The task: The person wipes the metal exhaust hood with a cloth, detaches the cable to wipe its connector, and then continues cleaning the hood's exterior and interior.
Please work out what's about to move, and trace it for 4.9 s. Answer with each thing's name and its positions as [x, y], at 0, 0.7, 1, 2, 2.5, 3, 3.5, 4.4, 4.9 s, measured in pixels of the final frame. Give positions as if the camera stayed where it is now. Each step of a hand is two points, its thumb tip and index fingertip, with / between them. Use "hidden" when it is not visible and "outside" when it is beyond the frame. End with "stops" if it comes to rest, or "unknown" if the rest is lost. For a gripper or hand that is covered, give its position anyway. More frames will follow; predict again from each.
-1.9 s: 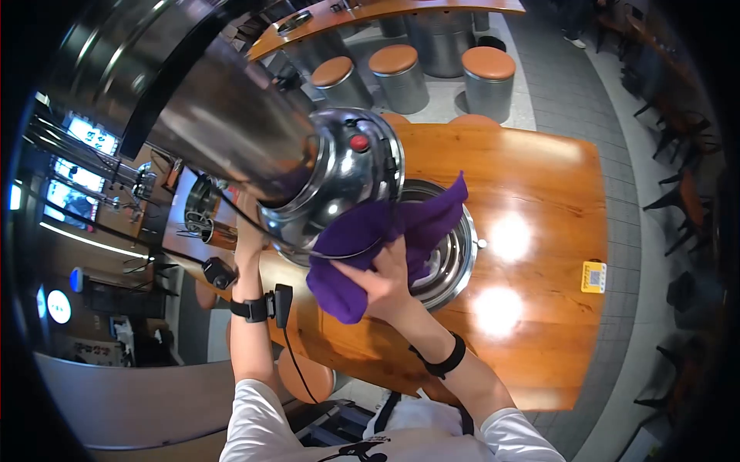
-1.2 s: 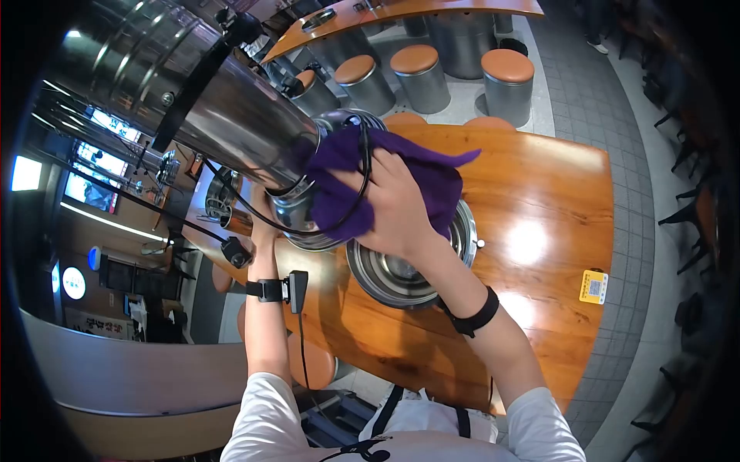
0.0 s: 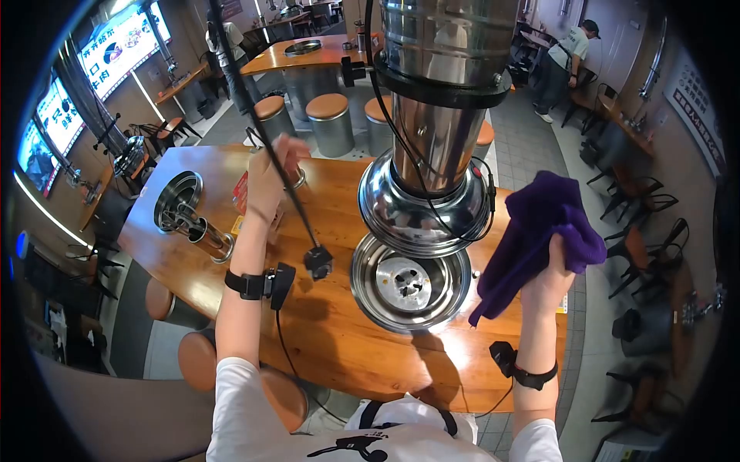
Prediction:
purple cloth: [538, 231] [419, 191] [378, 206] [434, 252] [452, 262] [477, 249] [492, 238] [507, 267] [484, 258]
thin black cord: [434, 211] [388, 147] [389, 119] [408, 189] [370, 179] [395, 191] [430, 212] [430, 212] [411, 199]
left hand: [286, 143]/[302, 151] [369, 115]/[380, 121] [378, 128]/[386, 130] [407, 248]/[439, 231] [377, 211]/[399, 203] [426, 221]/[435, 209] [467, 273]/[483, 241] [477, 240]/[487, 222] [459, 244]/[464, 235]
right hand: [549, 234]/[556, 217] [401, 173]/[404, 123] [381, 187]/[392, 133] [434, 242]/[438, 226] [464, 253]/[462, 241] [482, 229]/[478, 211] [490, 238]/[500, 218] [524, 270]/[513, 246] [491, 244]/[477, 244]

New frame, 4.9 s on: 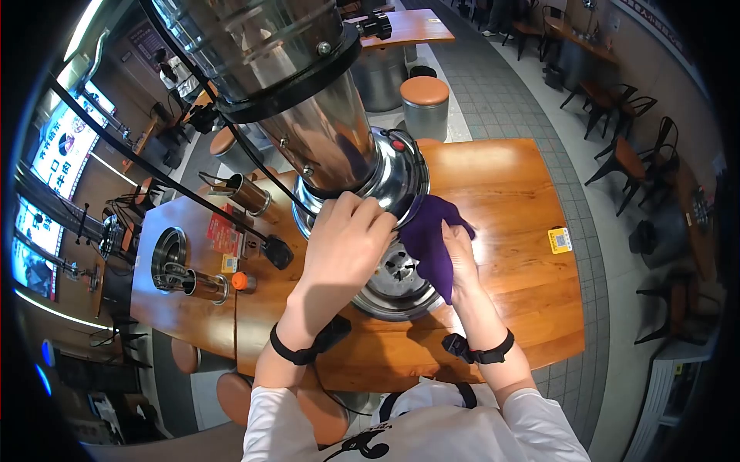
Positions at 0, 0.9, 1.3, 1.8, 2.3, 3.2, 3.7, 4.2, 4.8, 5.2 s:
purple cloth: [432, 237] [431, 173] [418, 162] [422, 156] [433, 139] [413, 118] [85, 207] [301, 376] [378, 358] [402, 339]
metal exhaust hood: [353, 176] [344, 179] [339, 178] [330, 181] [327, 178] [342, 208] stops
black cable with connector: [276, 251] [276, 251] [276, 251] [276, 251] [276, 251] [276, 251] hidden hidden [353, 343] [377, 321]
thin black cord: [310, 210] [311, 197] [307, 195] [305, 188] [293, 198] [345, 230] stops
left hand: [390, 234]/[390, 224] [406, 231]/[401, 226] [403, 231]/[400, 224] [420, 210]/[414, 207] [392, 224]/[388, 211] [336, 277]/[324, 251] [375, 297]/[374, 275] [171, 318]/[165, 292] [320, 334]/[331, 315] [356, 334]/[358, 322]
right hand: [435, 220]/[421, 223] [428, 146]/[423, 151] [402, 130]/[419, 133] [377, 129]/[380, 126] [433, 82]/[422, 90] [442, 89]/[424, 31] unknown

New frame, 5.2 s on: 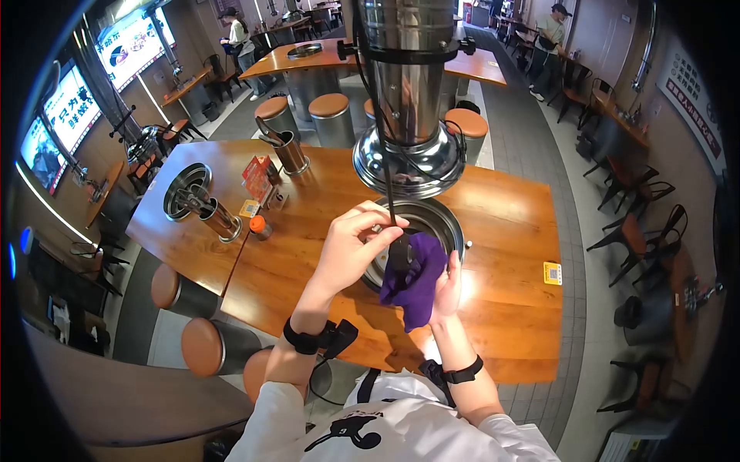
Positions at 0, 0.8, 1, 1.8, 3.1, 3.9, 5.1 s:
purple cloth: [416, 277] [410, 280] [416, 279] [438, 248] [445, 246] [443, 249] [422, 260]
black cable with connector: [400, 254] [417, 247] [418, 245] [431, 227] [420, 222] [422, 244] [406, 235]
left hand: [398, 232]/[402, 224] [421, 228]/[423, 223] [417, 225]/[417, 217] [436, 203]/[428, 206] [405, 214]/[409, 203] [425, 267]/[416, 228] [412, 250]/[390, 220]
right hand: [451, 250]/[413, 239] [444, 228]/[415, 230] [449, 234]/[422, 237] [450, 226]/[436, 206] [434, 239]/[434, 219] [442, 229]/[435, 216] [412, 241]/[407, 214]

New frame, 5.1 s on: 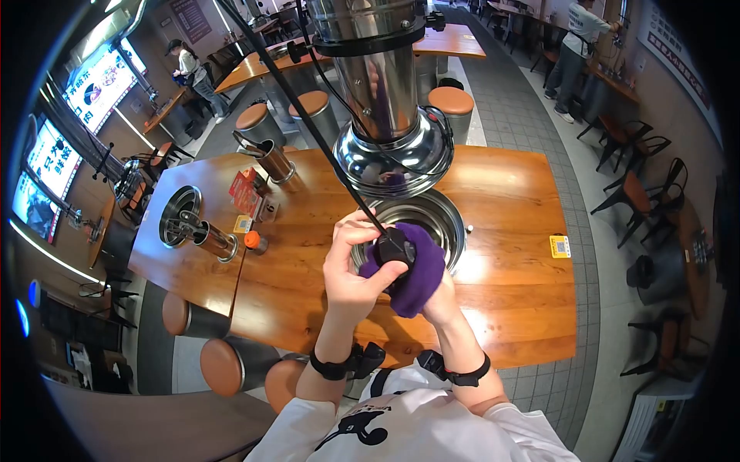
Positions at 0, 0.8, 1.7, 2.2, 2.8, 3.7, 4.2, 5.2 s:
purple cloth: [416, 271] [414, 256] [413, 218] [462, 161] [459, 132] [492, 192] [577, 238] [628, 222]
black cable with connector: [394, 248] [331, 238] [425, 147] stops
left hand: [403, 263]/[375, 234] [337, 250]/[317, 223] [349, 180]/[363, 184] [343, 184]/[361, 188] [345, 194]/[362, 193] [391, 215]/[399, 210] [563, 251]/[559, 254] [584, 278]/[577, 269]
right hand: [402, 253]/[394, 222] [429, 244]/[428, 222] [416, 210]/[419, 191] [460, 154]/[458, 144] [441, 136]/[445, 127] [490, 186]/[484, 177] [599, 217]/[577, 214] [632, 203]/[625, 211]

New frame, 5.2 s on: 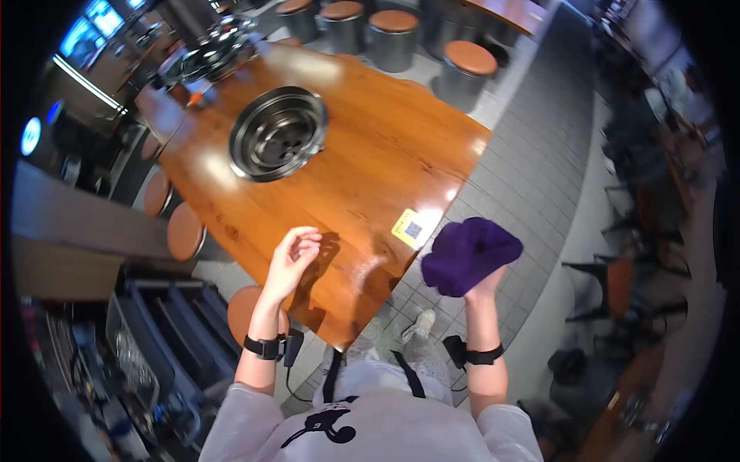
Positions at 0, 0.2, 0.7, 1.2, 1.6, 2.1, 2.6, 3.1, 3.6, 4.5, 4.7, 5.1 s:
purple cloth: [469, 254] [490, 226] [410, 82] outside [278, 3] [235, 42] [228, 44] [243, 40] [237, 73] [263, 45] [242, 51] [258, 56]
thin black cord: [206, 63] [206, 63] [206, 63] [206, 63] [224, 72] [220, 61] [208, 44] [204, 51] [207, 54] [221, 75] stops
left hand: [320, 253]/[320, 235] [276, 250]/[270, 231] [199, 174]/[195, 165] [197, 86]/[191, 89] [223, 62]/[217, 56] [217, 51]/[213, 49] [203, 34]/[198, 37] [197, 42]/[195, 45] [203, 47]/[197, 46] [195, 80]/[201, 78] stops
right hand: [505, 235]/[473, 231] [531, 204]/[497, 201] [430, 41]/[407, 37] outside outside [244, 48]/[232, 37] [238, 50]/[227, 39] [244, 50]/[236, 33] [232, 83]/[215, 69] [260, 45]/[255, 32] [245, 70]/[232, 54] [258, 46]/[250, 32]

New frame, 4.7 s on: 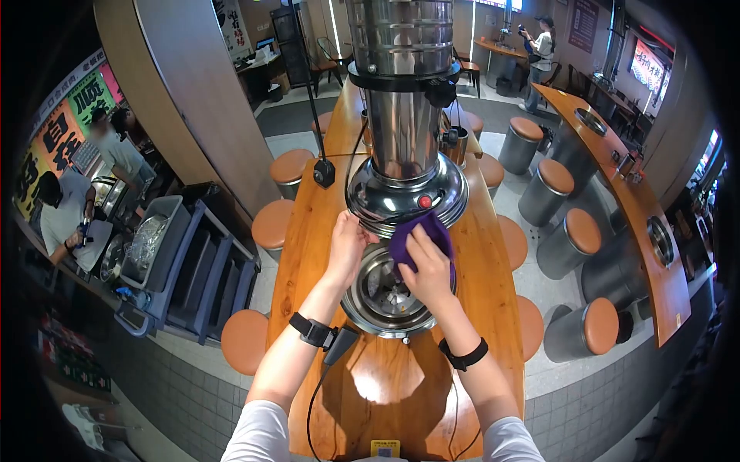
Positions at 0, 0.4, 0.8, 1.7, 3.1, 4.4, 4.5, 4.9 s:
purple cloth: [419, 240] [428, 259] [447, 216] [459, 235] [476, 269] [607, 344] [600, 335] [588, 306]
left hand: [355, 210]/[364, 215] [352, 211]/[360, 217] [353, 212]/[363, 216] [352, 211]/[360, 215] [370, 258]/[378, 260] [634, 322]/[628, 318] [628, 311]/[620, 307] [572, 292]/[568, 292]
right hand: [402, 263]/[405, 236] [440, 245]/[448, 218] [451, 218]/[442, 180] [462, 202]/[456, 167] [486, 268]/[484, 231] [593, 361]/[584, 356] [589, 351]/[573, 351] [609, 309]/[597, 305]

